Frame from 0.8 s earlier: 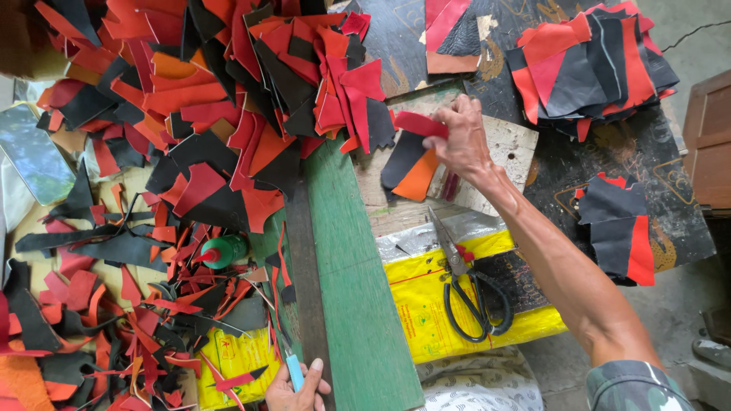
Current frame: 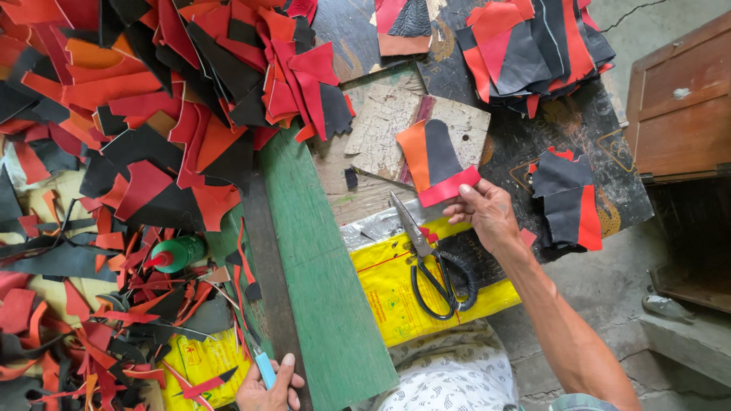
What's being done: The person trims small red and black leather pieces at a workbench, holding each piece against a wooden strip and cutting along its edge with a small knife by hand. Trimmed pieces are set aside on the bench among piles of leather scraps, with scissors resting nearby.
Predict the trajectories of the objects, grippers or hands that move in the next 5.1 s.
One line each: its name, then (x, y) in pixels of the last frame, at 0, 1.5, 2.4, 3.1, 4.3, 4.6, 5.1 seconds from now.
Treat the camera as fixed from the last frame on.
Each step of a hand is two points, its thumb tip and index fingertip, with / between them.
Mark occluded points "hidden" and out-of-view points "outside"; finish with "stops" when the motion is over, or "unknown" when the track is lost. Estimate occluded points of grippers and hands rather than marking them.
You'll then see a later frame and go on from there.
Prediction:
orange, black and red leather patchwork piece: (436, 162) (370, 132) (331, 222) (327, 232) stops
small knife with light blue handle: (264, 365) (270, 356) (269, 387) outside (333, 394) stops
long dark wooden strip: (271, 277) (271, 277) (271, 277) (282, 327) (323, 295) stops
left hand: (291, 360)/(283, 369) (293, 347)/(287, 356) (292, 375)/(284, 385) outside (349, 392)/(352, 405) (350, 391)/(353, 398) (351, 391)/(354, 397)
right hand: (465, 186)/(457, 188) (382, 95)/(370, 85) (358, 241)/(358, 216) (359, 249)/(356, 226) (342, 252)/(338, 226) stops

